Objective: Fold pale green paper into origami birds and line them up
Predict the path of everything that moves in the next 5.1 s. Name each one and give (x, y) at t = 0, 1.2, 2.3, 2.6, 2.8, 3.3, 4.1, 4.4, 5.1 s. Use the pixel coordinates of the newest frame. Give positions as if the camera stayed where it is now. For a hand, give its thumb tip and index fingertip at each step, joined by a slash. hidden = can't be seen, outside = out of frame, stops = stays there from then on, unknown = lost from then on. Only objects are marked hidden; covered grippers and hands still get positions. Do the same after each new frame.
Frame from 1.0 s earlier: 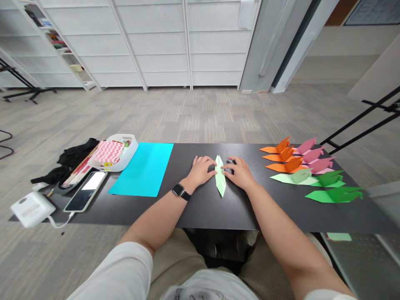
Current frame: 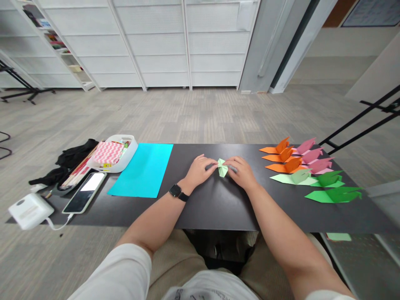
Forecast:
pale green origami bird: (222, 167) (220, 174) (220, 167) (221, 164) (219, 160) (220, 155) (221, 165) stops

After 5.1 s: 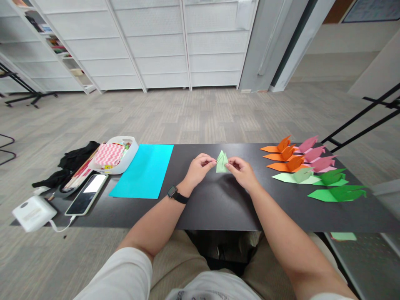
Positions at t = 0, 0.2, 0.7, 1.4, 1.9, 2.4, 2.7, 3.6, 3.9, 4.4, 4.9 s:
pale green origami bird: (222, 163) (221, 164) (220, 167) (221, 173) stops
left hand: (215, 163)/(216, 163) (216, 163)/(216, 163) (214, 162)/(214, 162) (217, 170)/(216, 167) (216, 167)/(216, 167) (218, 170)/(218, 170) stops
right hand: (225, 165)/(226, 165) (225, 165)/(226, 166) (226, 164)/(225, 161) (224, 169)/(227, 172) (232, 161)/(229, 157) (231, 163)/(229, 157) (232, 163)/(230, 161) (230, 164)/(230, 164) (228, 165)/(229, 165) (227, 166)/(228, 164) (228, 165)/(230, 162)

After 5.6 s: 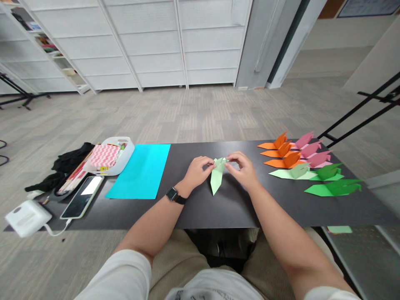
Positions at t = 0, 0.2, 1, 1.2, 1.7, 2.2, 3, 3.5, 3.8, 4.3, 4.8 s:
right hand: (225, 164)/(226, 160) (226, 163)/(227, 161) (225, 162)/(224, 163) (226, 161)/(227, 162) (223, 164)/(223, 158) (219, 166)/(219, 167) (226, 165)/(225, 164) (224, 166)/(222, 167) (223, 167)/(222, 164) (223, 166)/(222, 166) (220, 168)/(220, 168)

